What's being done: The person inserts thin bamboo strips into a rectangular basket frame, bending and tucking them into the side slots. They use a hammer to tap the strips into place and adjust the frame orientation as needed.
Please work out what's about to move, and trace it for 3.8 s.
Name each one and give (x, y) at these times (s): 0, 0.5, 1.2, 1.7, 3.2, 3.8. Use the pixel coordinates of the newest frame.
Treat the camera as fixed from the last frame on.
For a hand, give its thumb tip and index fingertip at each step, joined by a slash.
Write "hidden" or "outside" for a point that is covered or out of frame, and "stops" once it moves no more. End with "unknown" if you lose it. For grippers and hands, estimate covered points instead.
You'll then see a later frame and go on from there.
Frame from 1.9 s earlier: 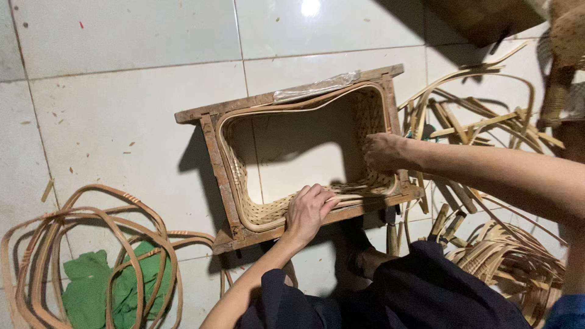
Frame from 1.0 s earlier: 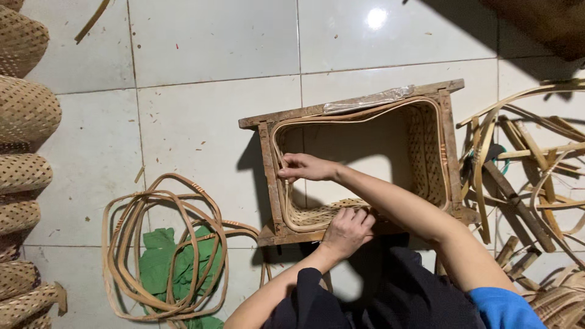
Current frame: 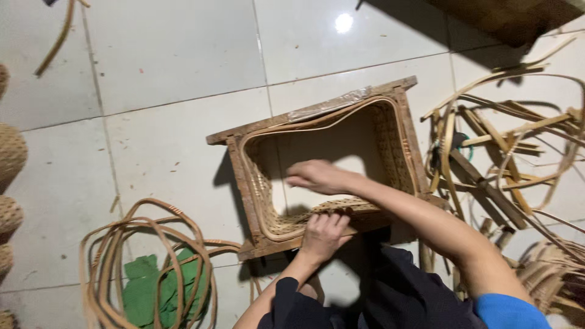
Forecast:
rectangular wooden frame with woven basket: (327, 169) (301, 150) (297, 150) (297, 150) (289, 147) (300, 183)
hammer with wooden handle: (480, 183) (480, 183) (476, 192) (485, 163) (433, 205) (439, 218)
left hand: (348, 239)/(344, 219) (305, 211)/(318, 188) (325, 213)/(334, 195) (325, 211)/(340, 194) (327, 198)/(331, 192) (318, 237)/(322, 234)
right hand: (289, 183)/(292, 181) (390, 202)/(386, 183) (432, 162)/(443, 150) (462, 165)/(477, 160) (413, 214)/(422, 204) (452, 222)/(455, 219)

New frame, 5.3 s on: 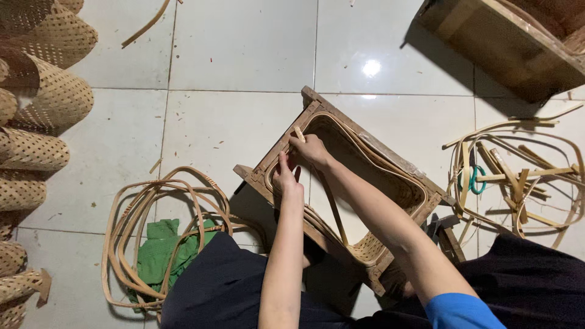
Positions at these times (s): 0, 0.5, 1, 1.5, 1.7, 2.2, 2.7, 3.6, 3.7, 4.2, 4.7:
thin bamboo strip: (327, 194) (349, 153) (372, 159) (358, 167) (347, 173) (345, 175) (356, 153) (350, 155) (350, 155) (345, 158) (355, 158)
left hand: (280, 146)/(285, 150) (356, 177)/(358, 162) (390, 188)/(385, 190) (381, 187)/(378, 186) (377, 187)/(372, 185) (380, 187)/(372, 184) (373, 167)/(366, 169) (339, 150)/(335, 153) (339, 151)/(336, 153) (323, 153)/(329, 150) (341, 244)/(340, 235)
right hand: (285, 135)/(290, 148) (316, 93)/(318, 99) (328, 105)/(338, 109) (315, 127)/(316, 116) (310, 140)/(308, 131) (304, 144)/(307, 140) (374, 139)/(371, 122) (356, 166)/(360, 142) (358, 162)/(362, 144) (339, 184)/(346, 185) (462, 181)/(463, 168)

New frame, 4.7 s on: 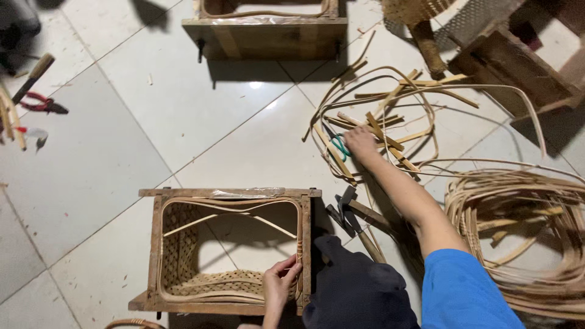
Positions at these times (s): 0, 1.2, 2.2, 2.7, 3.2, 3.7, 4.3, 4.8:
rectangular wooden frame with woven basket: (230, 249) (230, 249) (230, 249) (230, 249) (230, 249) (235, 237) (227, 202) (226, 201)
thin bamboo strip: hidden (202, 273) (223, 258) (223, 263) (220, 265) (214, 212) stops
left hand: (300, 267)/(296, 257) (287, 231)/(293, 234) (288, 222)/(288, 221) (287, 226)/(287, 221) (282, 224)/(280, 217) (227, 225)/(222, 217) (194, 256)/(178, 238) (259, 250)/(245, 223)
right hand: (352, 140)/(346, 129) (181, 227)/(193, 221) (215, 226)/(212, 224) (212, 232)/(211, 230) (213, 231)/(207, 230) (295, 286)/(280, 255) (288, 202)/(272, 205) (333, 147)/(329, 134)

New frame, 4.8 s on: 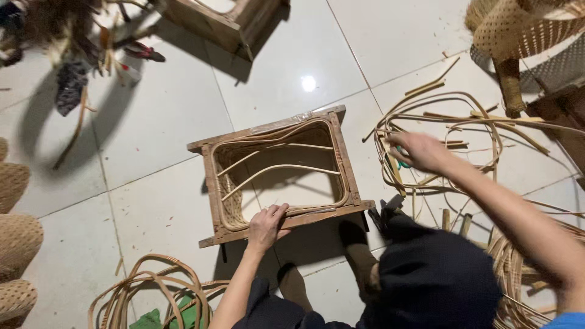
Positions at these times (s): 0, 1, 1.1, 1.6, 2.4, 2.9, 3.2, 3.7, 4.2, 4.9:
rectangular wooden frame with woven basket: (279, 176) (278, 186) (278, 187) (283, 190) stops
hammer with wooden handle: (395, 207) (399, 228) (390, 223) (380, 229) (405, 239) stops
thin bamboo strip: hidden hidden hidden hidden hidden (372, 152) (330, 176) (328, 178) stops
left hand: (288, 233)/(284, 204) (310, 247)/(299, 219) (311, 247)/(300, 220) (312, 249)/(303, 222) (323, 248)/(313, 223) (328, 248)/(321, 225) (333, 248)/(325, 226) (337, 248)/(326, 227) (297, 158)/(291, 146) (292, 153)/(287, 148)
right hand: (389, 155)/(388, 142) (380, 223)/(376, 211) (375, 226)/(371, 213) (380, 242)/(370, 222) (407, 156)/(418, 143) (366, 110)/(356, 113) (321, 134)/(321, 131) (314, 141)/(316, 145) (320, 145)/(320, 146) (310, 151)/(312, 151)

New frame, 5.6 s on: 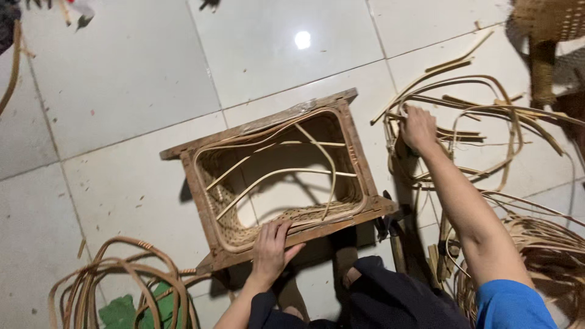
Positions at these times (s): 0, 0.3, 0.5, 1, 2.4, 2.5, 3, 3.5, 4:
thin bamboo strip: hidden (397, 146) (402, 117) (312, 175) (311, 176) (311, 176) (305, 175) stops
left hand: (301, 247)/(287, 224) (304, 245)/(291, 222) (306, 244)/(294, 223) (311, 241)/(297, 222) (269, 128)/(273, 122) (269, 131)/(273, 123) (256, 140)/(251, 129) (260, 141)/(254, 132) (260, 140)/(256, 132)
right hand: (399, 119)/(406, 105) (399, 109)/(401, 108) (390, 78)/(389, 77) (300, 124)/(301, 122) (296, 133)/(295, 131) (295, 134)/(294, 131) (274, 128)/(257, 109) stops

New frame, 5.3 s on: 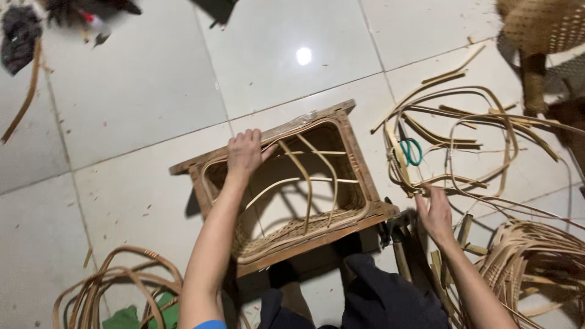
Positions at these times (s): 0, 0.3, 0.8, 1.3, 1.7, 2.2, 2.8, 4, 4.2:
rectangular wooden frame with woven basket: (282, 186) (282, 186) (282, 186) (282, 186) (286, 187) (297, 185) (303, 186) (296, 185) (296, 185)
hammer with wooden handle: (413, 249) (415, 253) (431, 248) (435, 207) (417, 205) (296, 246) (298, 241) (412, 222) (412, 222)
left hand: (276, 146)/(254, 138) (269, 148)/(248, 142) (273, 151)/(259, 137) (276, 149)/(263, 135) (283, 147)/(273, 131) (294, 143)/(280, 129) (296, 143)/(282, 127) (262, 155)/(258, 147) (261, 156)/(256, 148)
right hand: (415, 195)/(422, 183) (400, 227)/(413, 217) (418, 225)/(421, 223) (385, 204)/(355, 201) (400, 212)/(365, 201) (296, 256)/(286, 231) (302, 248)/(292, 227) (335, 138)/(334, 120) (281, 145)/(262, 127)

